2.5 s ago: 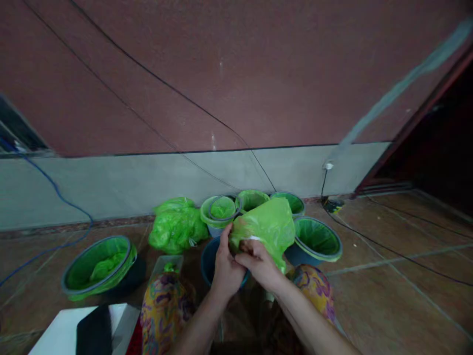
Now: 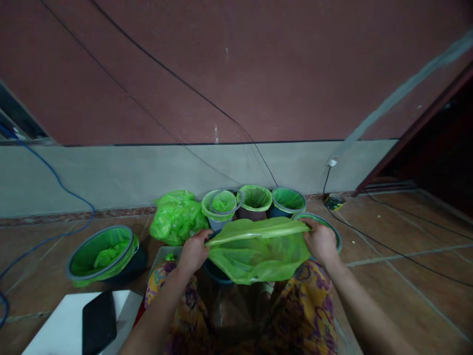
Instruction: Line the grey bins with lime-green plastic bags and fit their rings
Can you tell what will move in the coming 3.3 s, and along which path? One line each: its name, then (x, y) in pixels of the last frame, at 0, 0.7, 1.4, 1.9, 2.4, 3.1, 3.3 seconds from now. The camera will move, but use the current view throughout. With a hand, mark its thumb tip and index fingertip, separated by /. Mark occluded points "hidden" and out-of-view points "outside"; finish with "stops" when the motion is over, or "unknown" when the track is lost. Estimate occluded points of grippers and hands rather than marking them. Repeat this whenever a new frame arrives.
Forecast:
lime-green plastic bag: (259, 250) (254, 224) (253, 212) (259, 213) (255, 208) (245, 222) (233, 226)
left hand: (207, 246)/(214, 233) (193, 223)/(194, 217) (196, 218)/(193, 216) (207, 236)/(208, 226) (191, 217)/(188, 218) (184, 217)/(182, 214) (178, 219)/(177, 217)

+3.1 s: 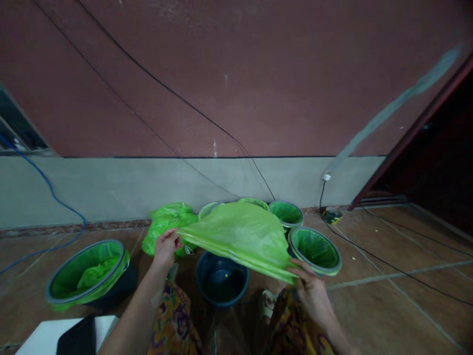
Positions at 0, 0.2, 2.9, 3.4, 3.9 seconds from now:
lime-green plastic bag: (242, 237) (230, 241) (145, 328) (169, 268) (169, 280)
left hand: (180, 230)/(178, 228) (175, 232)/(173, 231) (54, 344)/(53, 308) (80, 289)/(84, 282) (51, 292)/(40, 294)
right hand: (298, 275)/(286, 270) (276, 295)/(266, 300) (216, 253)/(213, 228) (241, 235)/(234, 233) (249, 223)/(249, 220)

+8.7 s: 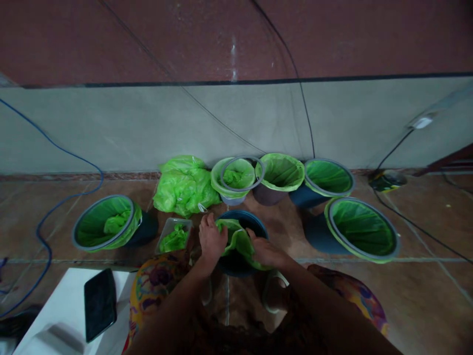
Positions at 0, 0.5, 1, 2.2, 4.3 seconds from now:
left hand: (225, 226)/(214, 214) (231, 252)/(235, 249) unknown
right hand: (253, 256)/(246, 231) (251, 258)/(248, 248) unknown

